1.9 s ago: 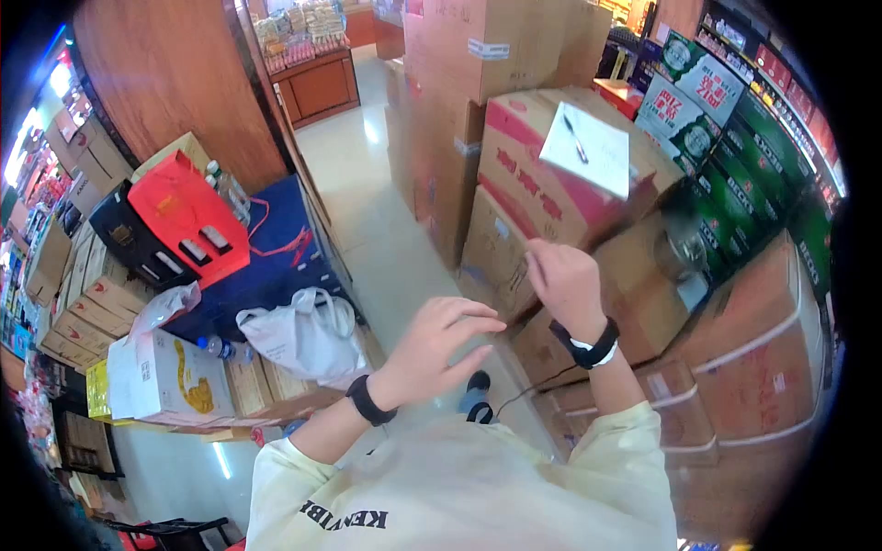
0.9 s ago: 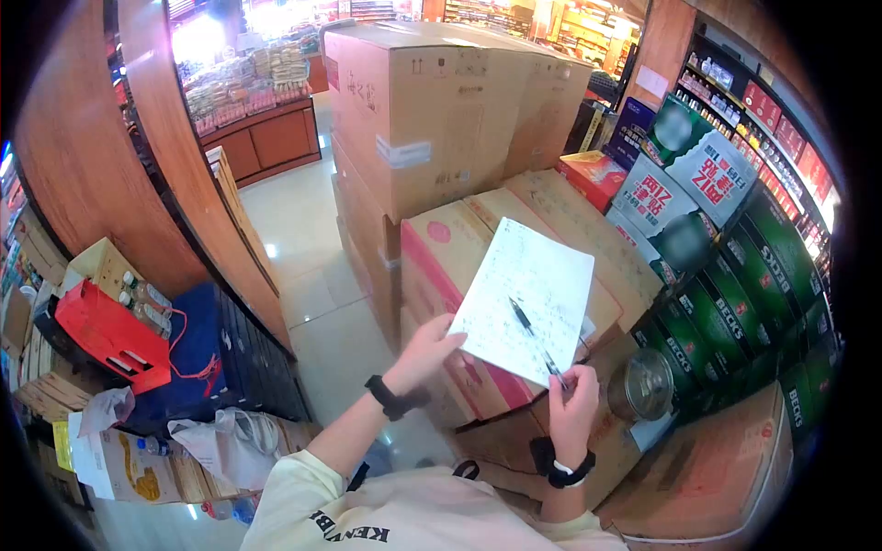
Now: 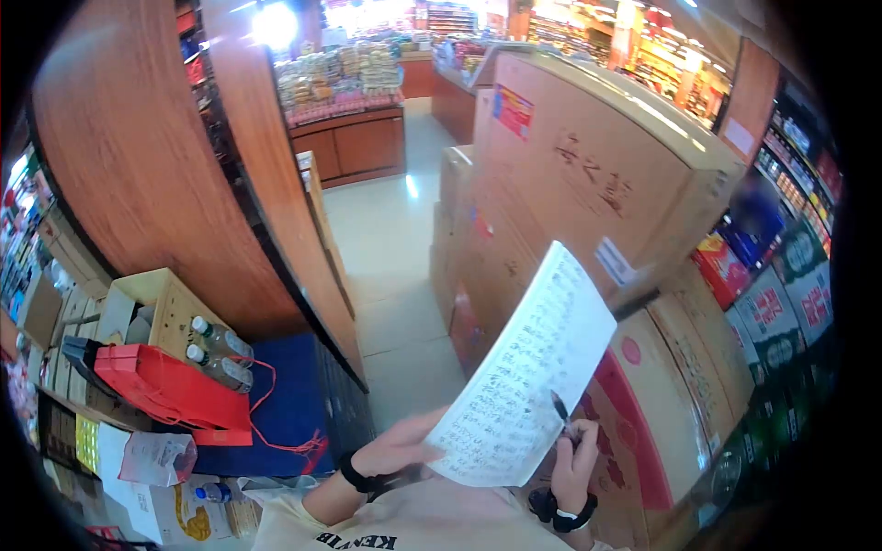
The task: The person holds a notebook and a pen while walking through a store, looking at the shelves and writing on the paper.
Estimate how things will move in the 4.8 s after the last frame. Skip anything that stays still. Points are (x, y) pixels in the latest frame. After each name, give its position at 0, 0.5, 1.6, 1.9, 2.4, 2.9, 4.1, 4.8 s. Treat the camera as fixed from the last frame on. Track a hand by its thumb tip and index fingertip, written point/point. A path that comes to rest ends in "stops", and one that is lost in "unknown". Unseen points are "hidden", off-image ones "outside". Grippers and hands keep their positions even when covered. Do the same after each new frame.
white notebook with handwriting: (526, 372) (390, 249) (387, 123) (379, 116) (362, 93) (355, 90) (300, 86) (285, 90)
clear pen with black grip: (568, 422) (450, 298) (435, 150) (424, 141) (404, 110) (400, 91) (332, 87) (321, 84)
left hand: (444, 452)/(465, 406) (352, 315)/(351, 286) (366, 134)/(366, 135) (361, 121)/(361, 121) (360, 94)/(358, 94) (355, 91)/(352, 91) (305, 83)/(301, 86) (293, 84)/(290, 87)
right hand: (561, 439)/(572, 426) (435, 299)/(437, 291) (412, 125)/(411, 122) (401, 117)/(401, 114) (392, 90)/(390, 87) (393, 75)/(391, 73) (321, 70)/(319, 75) (302, 78)/(302, 77)

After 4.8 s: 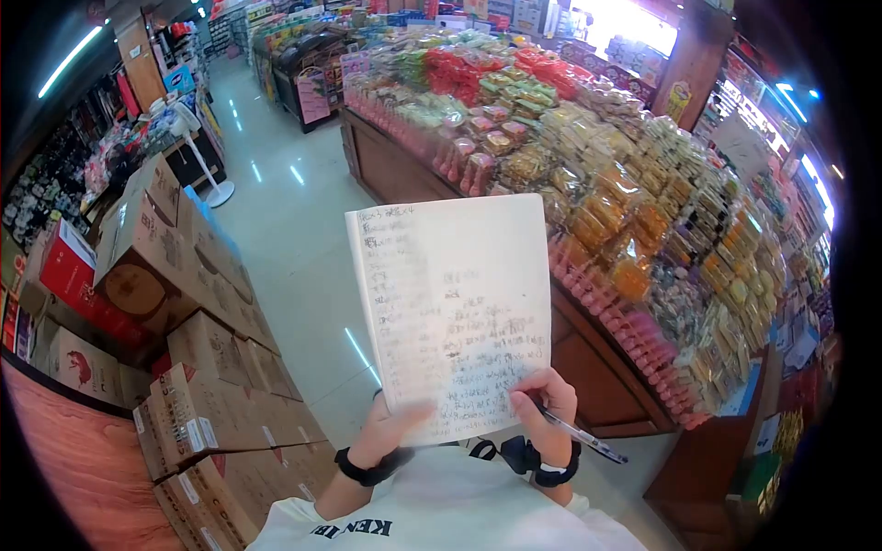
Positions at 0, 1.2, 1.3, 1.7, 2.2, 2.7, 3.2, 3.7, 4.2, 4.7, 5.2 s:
white notebook with handwriting: (453, 317) (266, 145) (269, 130) (281, 104) (271, 97) (238, 90) (244, 79) (269, 62) (280, 55) (268, 50) (270, 46)
clear pen with black grip: (566, 427) (313, 142) (317, 121) (328, 91) (303, 87) (262, 83) (271, 70) (295, 52) (301, 51) (284, 46) (288, 41)
left hand: (428, 405)/(430, 376) (257, 181)/(261, 176) (261, 164)/(264, 159) (279, 127)/(279, 125) (265, 114)/(266, 114) (230, 105)/(232, 105) (241, 89)/(242, 90) (267, 69)/(267, 71) (274, 63)/(275, 64) (262, 57)/(263, 58) (267, 51)/(268, 53)
right hand: (512, 398)/(521, 391) (294, 149)/(295, 143) (296, 129)/(297, 125) (307, 103)/(308, 99) (287, 97)/(289, 94) (250, 91)/(251, 89) (259, 77)/(260, 75) (284, 59)/(284, 58) (292, 56)/(291, 55) (276, 51)/(276, 50) (281, 45)/(281, 44)

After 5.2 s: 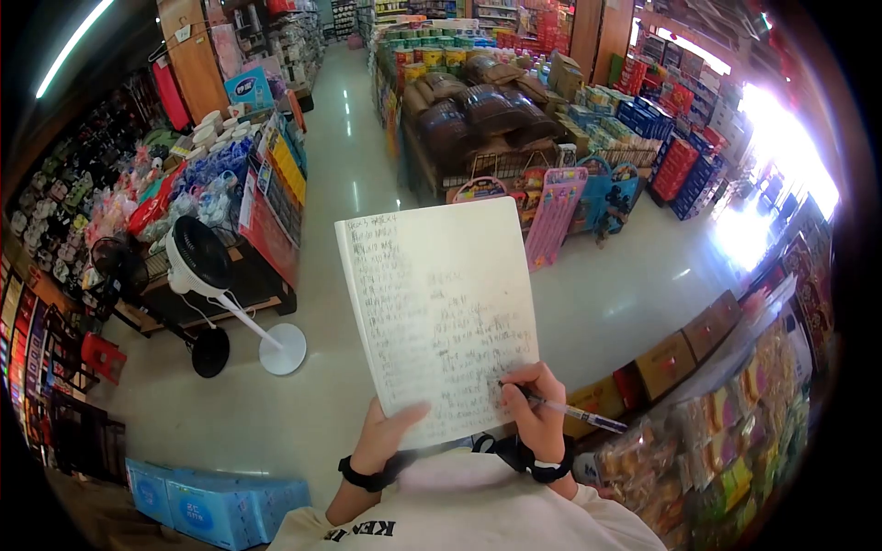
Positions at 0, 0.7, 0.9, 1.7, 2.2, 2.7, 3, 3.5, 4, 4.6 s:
white notebook with handwriting: (441, 322) (552, 183) (578, 164) (634, 145) (681, 156) (695, 161) (693, 140) (689, 140) (717, 146) (726, 145)
clear pen with black grip: (561, 406) (623, 240) (633, 209) (664, 177) (709, 187) (717, 183) (712, 161) (710, 156) (735, 161) (738, 156)
left hand: (424, 404)/(424, 379) (539, 219)/(537, 214) (557, 188)/(558, 186) (617, 153)/(619, 154) (670, 163)/(669, 164) (683, 162)/(683, 165) (681, 143)/(682, 145) (681, 141)/(680, 143) (710, 149)/(710, 150) (719, 146)/(719, 147)
right hand: (509, 391)/(512, 387) (590, 227)/(593, 225) (606, 196)/(609, 194) (648, 168)/(650, 167) (695, 179)/(697, 178) (705, 177)/(707, 177) (703, 156)/(704, 156) (701, 152)/(701, 152) (727, 157)/(728, 156) (732, 153)/(733, 153)

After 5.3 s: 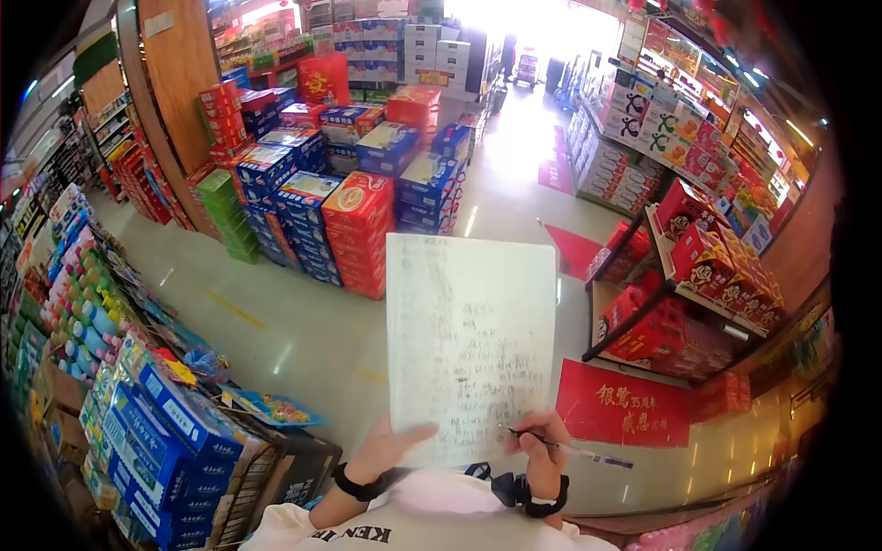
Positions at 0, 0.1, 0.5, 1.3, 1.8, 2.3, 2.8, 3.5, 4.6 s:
white notebook with handwriting: (470, 351) (492, 307) (535, 217) (497, 121) (507, 102) (530, 96) (514, 72) (495, 69) (479, 59)
clear pen with black grip: (568, 448) (595, 392) (615, 276) (543, 133) (548, 110) (562, 99) (542, 78) (522, 69) (504, 55)
left hand: (433, 428)/(433, 399) (463, 380)/(459, 353) (526, 261)/(517, 249) (483, 135)/(481, 136) (499, 114)/(497, 114) (525, 104)/(522, 104) (510, 77)/(508, 79) (496, 74)/(492, 76) (485, 65)/(481, 67)
right hand: (524, 436)/(523, 430) (551, 380)/(550, 375) (579, 269)/(584, 260) (523, 129)/(523, 134) (528, 112)/(532, 109) (549, 99)/(551, 105) (529, 78)/(532, 83) (512, 70)/(514, 73) (499, 55)/(498, 59)

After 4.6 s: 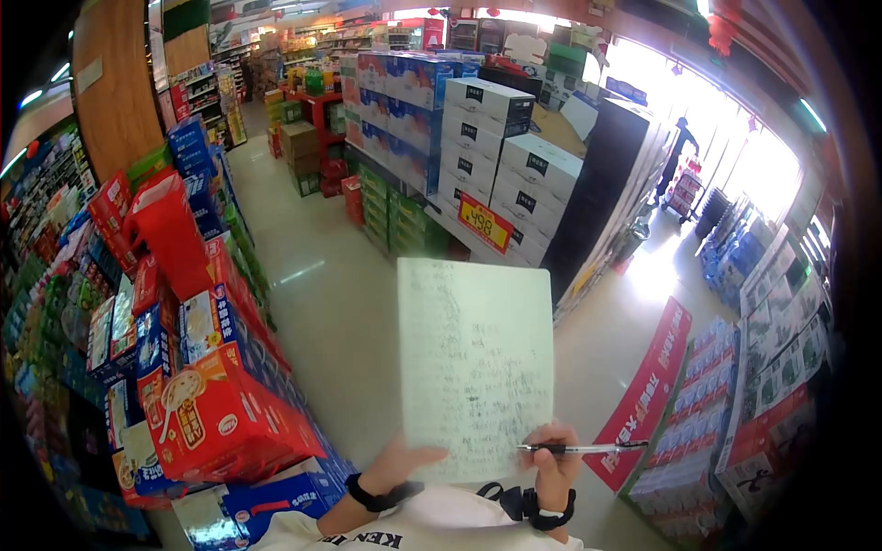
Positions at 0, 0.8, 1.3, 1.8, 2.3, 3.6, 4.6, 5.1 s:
white notebook with handwriting: (477, 371) (366, 225) (355, 153) (324, 137) (284, 128) (276, 98) (245, 101) (255, 95)
clear pen with black grip: (583, 448) (466, 251) (432, 161) (371, 146) (317, 130) (296, 100) (262, 90) (270, 87)
left hand: (442, 450)/(443, 424) (360, 278)/(355, 263) (355, 188)/(350, 184) (318, 162)/(316, 163) (276, 143)/(275, 146) (268, 109)/(269, 110) (243, 106)/(242, 108) (251, 101)/(251, 102)
right hand: (541, 454)/(537, 444) (440, 225)/(431, 232) (402, 156)/(397, 161) (353, 139)/(354, 143) (307, 126)/(310, 131) (291, 98)/(292, 101) (259, 91)/(257, 94) (265, 92)/(264, 93)

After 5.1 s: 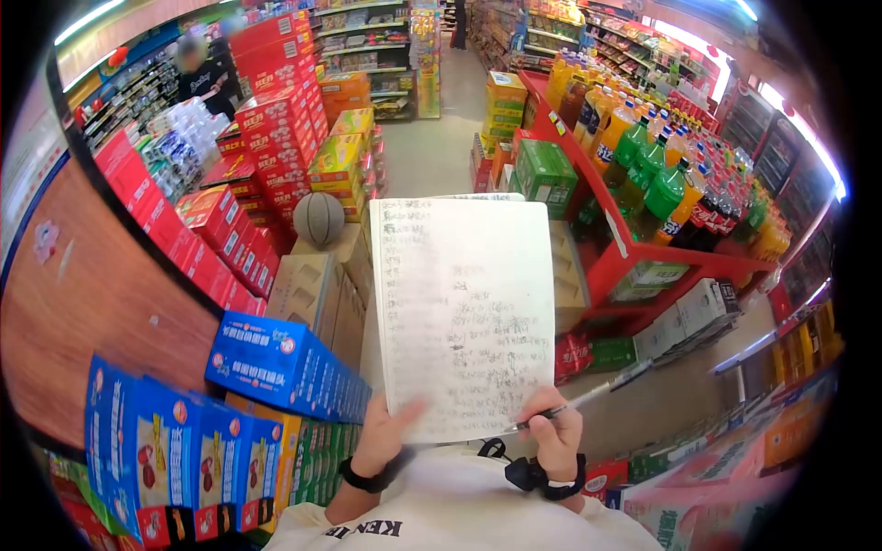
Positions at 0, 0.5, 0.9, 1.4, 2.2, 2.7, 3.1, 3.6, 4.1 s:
white notebook with handwriting: (463, 320) (423, 168) (397, 148) (430, 88) (450, 65) (422, 59) (420, 51) (435, 41) (438, 34)
clear pen with black grip: (579, 399) (506, 224) (461, 161) (483, 93) (479, 64) (448, 54) (446, 49) (456, 40) (453, 32)
left hand: (422, 402)/(425, 383) (384, 220)/(390, 213) (371, 180)/(374, 178) (414, 109)/(415, 109) (433, 76)/(434, 79) (410, 68)/(410, 69) (413, 58)/(412, 60) (428, 47)/(427, 48) (429, 39)/(429, 41)
right hand: (528, 419)/(524, 421) (459, 229)/(461, 217) (423, 176)/(425, 172) (457, 100)/(459, 102) (463, 69)/(464, 70) (433, 58)/(434, 60) (434, 53)/(434, 51) (447, 42)/(448, 42) (444, 34)/(445, 36)

